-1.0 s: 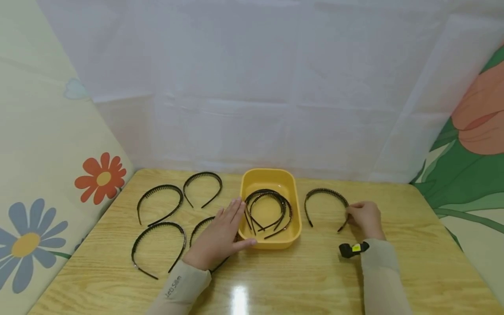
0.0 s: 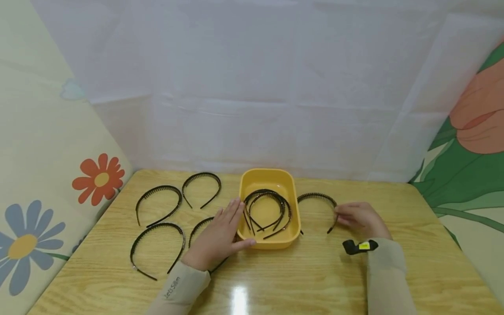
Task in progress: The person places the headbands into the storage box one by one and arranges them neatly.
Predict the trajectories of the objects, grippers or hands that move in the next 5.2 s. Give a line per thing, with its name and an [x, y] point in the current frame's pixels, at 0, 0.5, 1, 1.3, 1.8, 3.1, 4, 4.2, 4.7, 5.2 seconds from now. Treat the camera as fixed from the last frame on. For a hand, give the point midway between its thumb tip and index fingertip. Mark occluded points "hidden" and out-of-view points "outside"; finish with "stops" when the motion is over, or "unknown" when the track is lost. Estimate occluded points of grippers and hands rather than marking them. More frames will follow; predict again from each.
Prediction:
black toothed headband: [317, 212] [319, 210] [328, 200] [330, 196] [326, 188] [290, 189] [273, 198] [269, 198] stops
right hand: [318, 208] [321, 205] [332, 197] [335, 193] [332, 186] [295, 190] [278, 196] [274, 195] [269, 193] [269, 191]

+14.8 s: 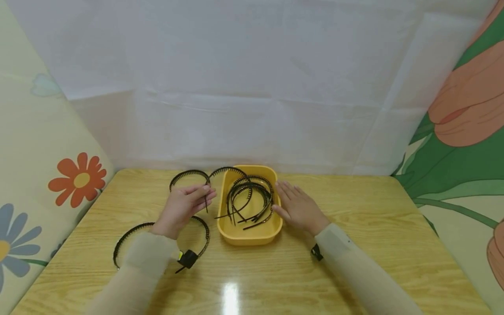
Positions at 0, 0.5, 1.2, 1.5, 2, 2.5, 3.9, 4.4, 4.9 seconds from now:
black toothed headband: [228, 191] [243, 197] [250, 206] [252, 210] [251, 208] stops
left hand: [195, 187] [210, 190] [221, 198] [223, 202] [221, 203] [212, 197] [115, 229] unknown

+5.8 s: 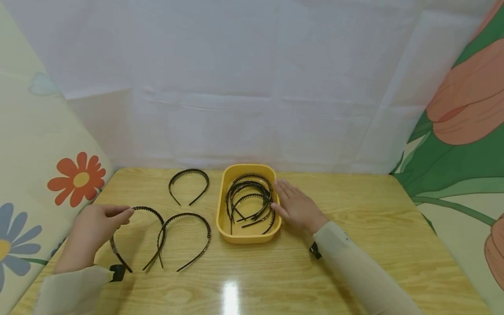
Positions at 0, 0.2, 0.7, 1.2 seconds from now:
black toothed headband: [137, 237] [136, 231] [147, 216] [173, 210]
left hand: [119, 208] [121, 204] [129, 195] [146, 186]

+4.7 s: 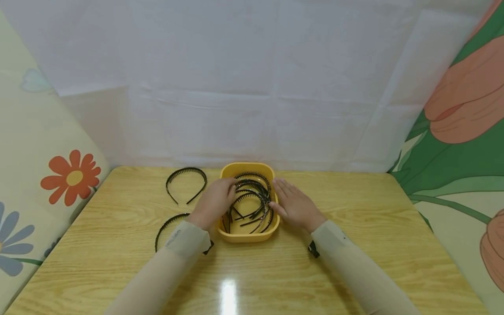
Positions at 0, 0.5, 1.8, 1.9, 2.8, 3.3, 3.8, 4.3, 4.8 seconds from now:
black toothed headband: [181, 240] [181, 240] [182, 241] [181, 242] [182, 242] [183, 240] [185, 240] [181, 236] [175, 230]
left hand: [222, 182] [196, 181] [159, 210] [160, 211] [158, 218] [160, 214] [159, 221] [153, 216] [145, 210]

